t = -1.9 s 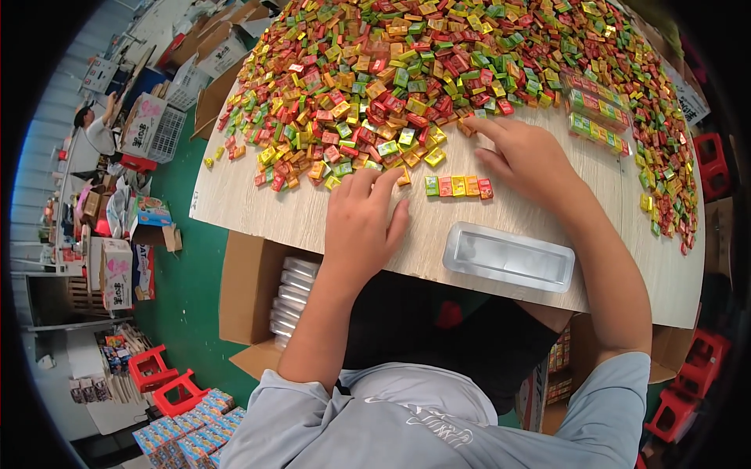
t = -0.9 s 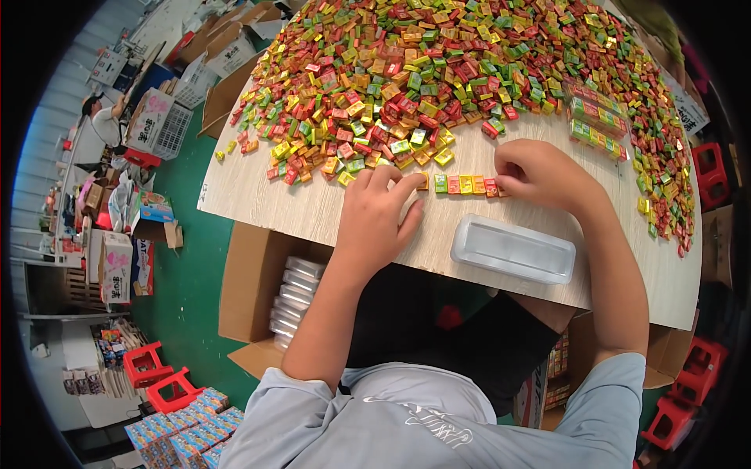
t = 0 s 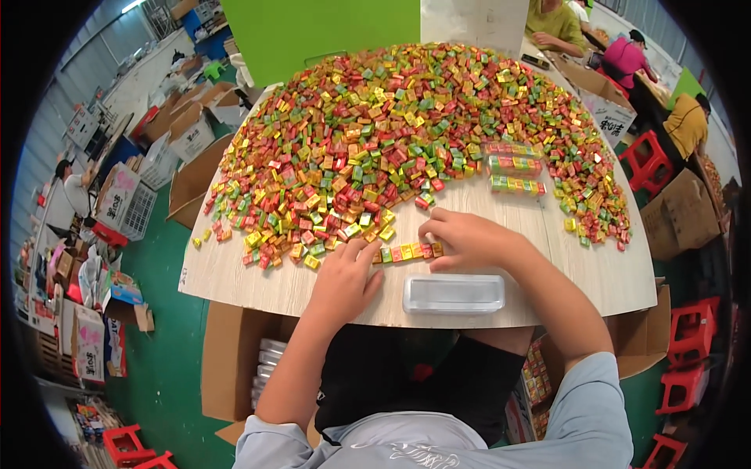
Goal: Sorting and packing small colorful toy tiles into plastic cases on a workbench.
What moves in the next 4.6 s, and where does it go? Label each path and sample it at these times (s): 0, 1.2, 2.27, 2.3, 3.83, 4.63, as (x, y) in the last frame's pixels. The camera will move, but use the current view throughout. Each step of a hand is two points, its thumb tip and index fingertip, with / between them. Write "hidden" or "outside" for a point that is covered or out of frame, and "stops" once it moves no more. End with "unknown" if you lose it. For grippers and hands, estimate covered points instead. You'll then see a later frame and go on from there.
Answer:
row of colorful toy tiles: (407, 252) (437, 253) (455, 220) (455, 219) (449, 295) (446, 287)
left hand: (377, 273)/(375, 243) (418, 262)/(426, 245) (440, 232)/(441, 218) (441, 228)/(442, 214) (406, 310)/(413, 282) (409, 294)/(409, 287)
right hand: (432, 267)/(426, 237) (457, 263)/(455, 246) (467, 236)/(465, 215) (470, 232)/(469, 211) (484, 331)/(488, 305) (467, 310)/(475, 272)

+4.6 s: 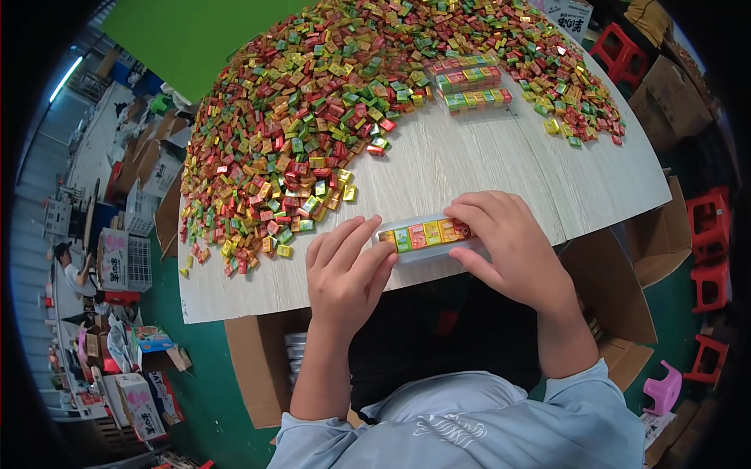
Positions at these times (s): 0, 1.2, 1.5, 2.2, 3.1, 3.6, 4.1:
row of colorful toy tiles: (425, 234) (402, 239) (389, 233) (464, 97) stops
clear plastic case: (426, 239) (417, 241) (409, 236) (470, 99) stops
left hand: (389, 254)/(385, 246) (403, 253)/(393, 223) (403, 258)/(391, 222) (418, 191)/(396, 147) (412, 187)/(400, 150) (408, 184)/(398, 145) (411, 199)/(410, 156)
right hand: (458, 254)/(454, 208) (460, 248)/(457, 215) (460, 245)/(460, 210) (506, 100)/(505, 91) (509, 102)/(506, 90) (504, 105)/(501, 90) (506, 105)/(501, 85)

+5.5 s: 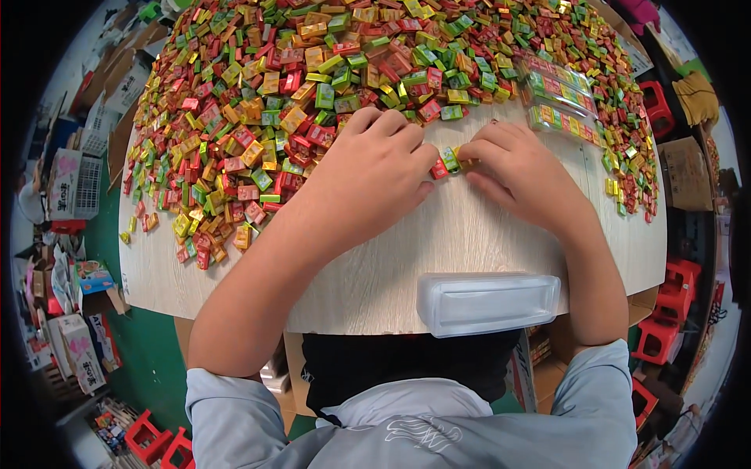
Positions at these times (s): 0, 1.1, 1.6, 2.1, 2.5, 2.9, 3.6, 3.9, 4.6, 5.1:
yellow toy tile: hidden hidden hidden (457, 94) (454, 123) (467, 147) (463, 146) (463, 146) (463, 146) (476, 159)
left hand: (420, 187)/(423, 160) (407, 172)/(399, 136) (417, 185)/(400, 156) (418, 187)/(400, 171) (420, 191)/(401, 178) (418, 189)/(402, 178) (423, 193)/(417, 168) (418, 188)/(422, 157) (418, 190)/(422, 159) (418, 193)/(427, 161)
right hand: (474, 177)/(466, 158) (495, 131)/(494, 111) (481, 120)/(484, 77) (461, 122)/(461, 70) (479, 162)/(469, 118) (495, 183)/(485, 155) (502, 164)/(493, 146) (497, 162)/(492, 151) (485, 141)/(468, 126) (493, 170)/(486, 157)

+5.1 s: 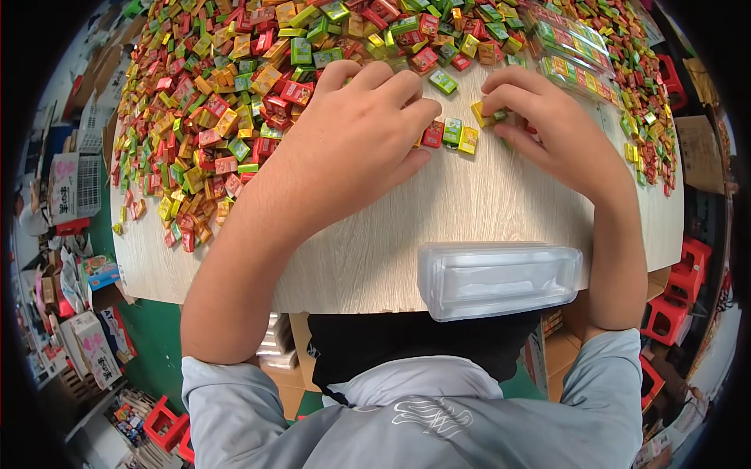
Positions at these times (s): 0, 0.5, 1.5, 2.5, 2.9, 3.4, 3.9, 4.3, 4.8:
row of colorful toy tiles: (451, 134) (451, 134) (465, 141) stops
green toy tile: (516, 139) (526, 139) (537, 162) stops
yellow toy tile: (482, 114) (492, 138) (500, 151) (500, 151) (500, 151) (501, 151) (496, 156) (497, 151) (496, 148)
left hand: (417, 151)/(425, 116) (415, 157)/(426, 118) (437, 160)/(460, 117) (445, 156)/(448, 124) (439, 158)/(448, 125) (413, 161)/(447, 112) (408, 161)/(452, 107) (418, 164)/(452, 115) (437, 160)/(446, 129)
right hand: (502, 126)/(494, 111) (513, 152)/(508, 137) (525, 119)/(518, 102) (491, 159)/(462, 107) (497, 157)/(469, 109) (533, 167)/(509, 127) (515, 173)/(503, 137) (507, 170)/(483, 128) (492, 167)/(475, 127)

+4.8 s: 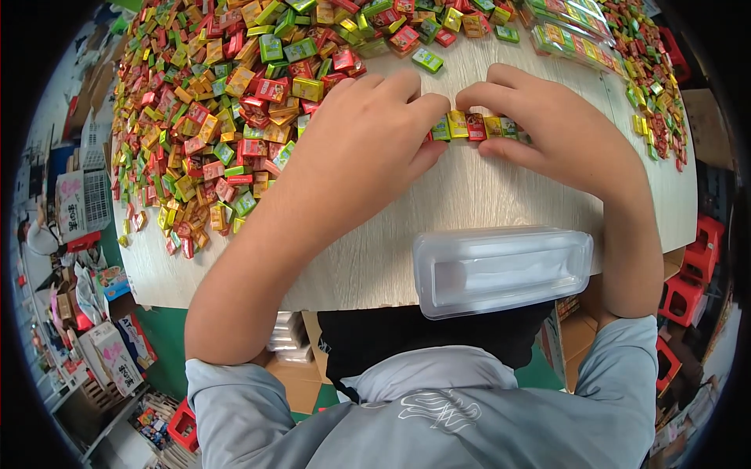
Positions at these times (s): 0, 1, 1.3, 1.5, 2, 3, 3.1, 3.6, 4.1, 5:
row of colorful toy tiles: (462, 125) (455, 128) (516, 195) (517, 246) (495, 238) (501, 241) (501, 241) (499, 239) (498, 239) (487, 226)
clear plastic case: (505, 272) (505, 272) (505, 272) (505, 272) (505, 272) (505, 272) (505, 272) (503, 258) (501, 256) (490, 239)
left hand: (430, 144)/(438, 110) (427, 147)/(440, 106) (469, 207)/(498, 165) (469, 257)/(495, 224) (440, 270)/(457, 227) (434, 264)/(443, 197) (434, 265)/(444, 197) (436, 267)/(440, 203) (433, 246)/(438, 221) (441, 240)/(452, 179)
right hand: (491, 147)/(469, 106) (478, 145)/(464, 107) (541, 217)/(539, 170) (538, 267)/(542, 227) (516, 273)/(539, 222) (534, 266)/(563, 209) (537, 262)/(569, 205) (531, 269)/(555, 205) (520, 275)/(545, 196) (526, 267)/(538, 215)

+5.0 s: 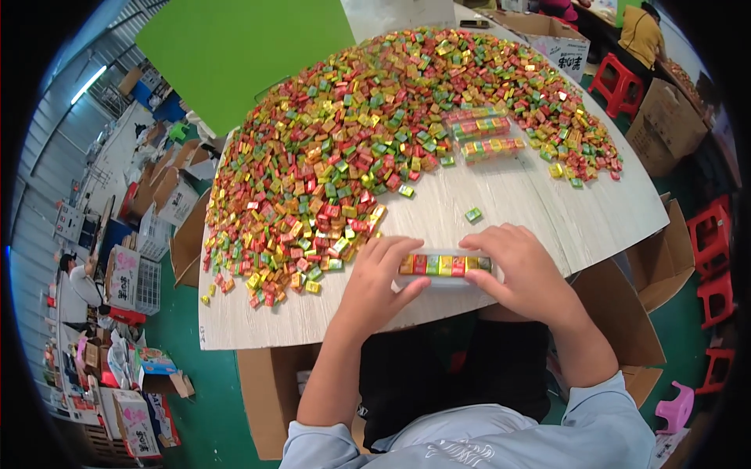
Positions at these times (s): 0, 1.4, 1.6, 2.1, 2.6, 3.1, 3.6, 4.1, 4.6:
row of colorful toy tiles: (445, 265) (491, 147) stops
clear plastic case: (445, 269) (491, 148) stops
left hand: (424, 283)/(418, 243) (347, 312)/(343, 298) (343, 311)/(346, 309) (345, 309)/(346, 308) (345, 305)/(347, 304) (353, 305)/(351, 305) (360, 312)/(358, 310) (364, 313)/(357, 308) (363, 300)/(360, 291)
right hand: (470, 278)/(467, 247) (520, 158)/(517, 147) (519, 154)/(515, 141) (516, 153)/(518, 140) (510, 152)/(514, 140) (499, 130)/(494, 113) (482, 121)/(474, 108) (482, 121)/(471, 109) (488, 220)/(487, 210)

